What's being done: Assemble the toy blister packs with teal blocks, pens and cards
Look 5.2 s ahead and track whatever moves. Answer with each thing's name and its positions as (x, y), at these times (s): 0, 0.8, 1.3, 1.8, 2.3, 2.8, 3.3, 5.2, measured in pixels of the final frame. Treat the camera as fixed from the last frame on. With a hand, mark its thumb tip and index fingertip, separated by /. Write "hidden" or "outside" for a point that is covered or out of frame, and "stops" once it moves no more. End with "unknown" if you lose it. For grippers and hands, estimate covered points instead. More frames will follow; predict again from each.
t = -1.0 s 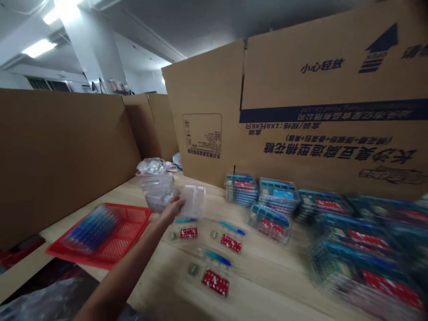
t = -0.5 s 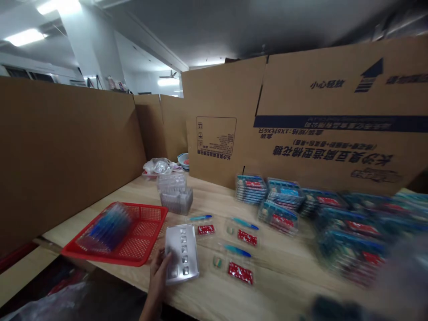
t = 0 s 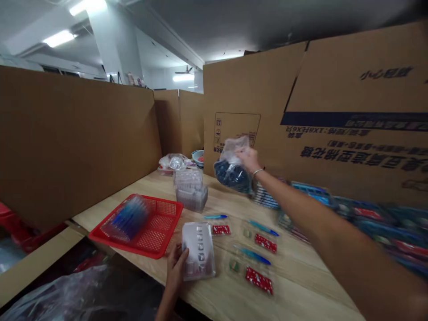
stack of clear blister trays: (198, 250) (198, 250) outside outside outside outside outside hidden
plastic bag of teal blocks: (234, 168) (225, 181) stops
left hand: (188, 248)/(185, 244) (190, 249)/(186, 247) outside/(240, 308) outside outside outside outside unknown
right hand: (234, 153)/(236, 154) (276, 303)/(266, 284) outside outside/(330, 320) outside/(358, 319) outside outside unknown

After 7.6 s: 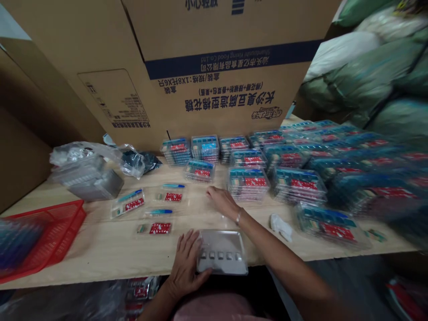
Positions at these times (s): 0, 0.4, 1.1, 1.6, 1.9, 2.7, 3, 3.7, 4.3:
stack of clear blister trays: (221, 251) (224, 251) (220, 252) (220, 254) (225, 253) (227, 257) (232, 250) (229, 250) (222, 251)
clear blister tray: hidden hidden hidden hidden hidden (267, 232) (261, 236) (259, 227) (259, 227)
left hand: (208, 269)/(204, 242) (217, 276)/(212, 245) (217, 267)/(216, 234) (216, 236)/(215, 236) (210, 229)/(213, 232) (251, 212)/(253, 210) (223, 272)/(224, 251) (225, 277)/(218, 250) (226, 276)/(216, 250)
right hand: (208, 195)/(207, 197) (218, 222)/(217, 225) (229, 240)/(222, 234) (229, 238)/(223, 236) (246, 230)/(238, 225) (303, 245)/(292, 230) (281, 240)/(277, 230) (232, 275)/(233, 258) (230, 270)/(230, 276)

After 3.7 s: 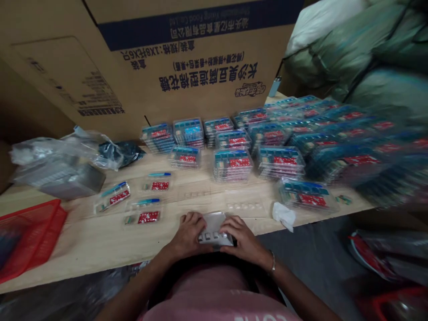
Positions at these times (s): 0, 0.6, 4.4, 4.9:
right hand: (218, 251)/(218, 236) (216, 246)/(217, 252) unknown

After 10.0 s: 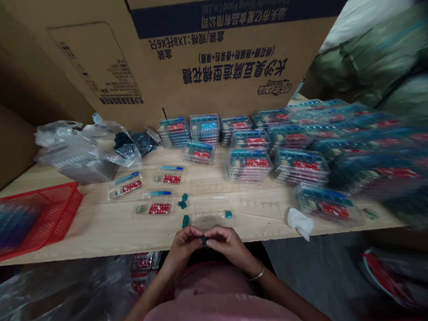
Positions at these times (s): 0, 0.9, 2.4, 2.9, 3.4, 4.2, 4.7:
teal block: (204, 240) (221, 214) hidden (210, 222) stops
teal block: (186, 218) (186, 218) (210, 216) (203, 221) stops
teal block: (185, 225) (185, 225) hidden (196, 232) (204, 216) hidden hidden
teal block: (181, 203) (181, 203) (181, 203) (181, 203) (181, 203) (198, 217) (195, 220)
left hand: (205, 239)/(201, 236) (210, 238)/(216, 235) (189, 225)/(191, 224) (199, 237)/(195, 232) (199, 219)/(206, 218) (194, 218)/(195, 221) (184, 213)/(188, 216)
right hand: (206, 242)/(204, 238) (222, 220)/(223, 225) (216, 216)/(213, 219) (201, 239)/(197, 243) (207, 219)/(206, 219) (199, 219)/(197, 215) (195, 224)/(192, 225)

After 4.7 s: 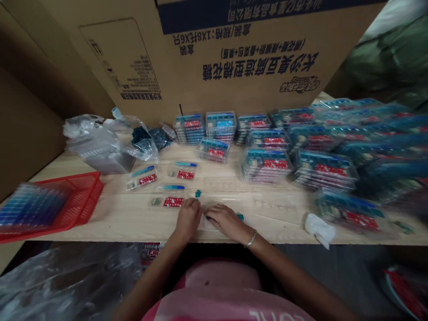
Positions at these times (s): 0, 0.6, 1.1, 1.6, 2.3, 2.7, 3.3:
teal block: (200, 206) (203, 211) (207, 215) (210, 213) (234, 185) stops
teal block: (198, 193) (198, 193) (198, 193) (198, 193) (202, 194) (204, 195) (217, 208)
left hand: (198, 210)/(201, 212) (203, 217)/(201, 209) (207, 215)/(205, 213) (213, 215)/(206, 216) (210, 202)/(214, 196) (203, 197)/(204, 197) (219, 213)/(212, 204)
right hand: (208, 221)/(205, 221) (205, 215)/(206, 211) (207, 220)/(208, 216) (212, 222)/(212, 216) (235, 186)/(231, 187) (226, 197)/(218, 193) (220, 213)/(216, 212)

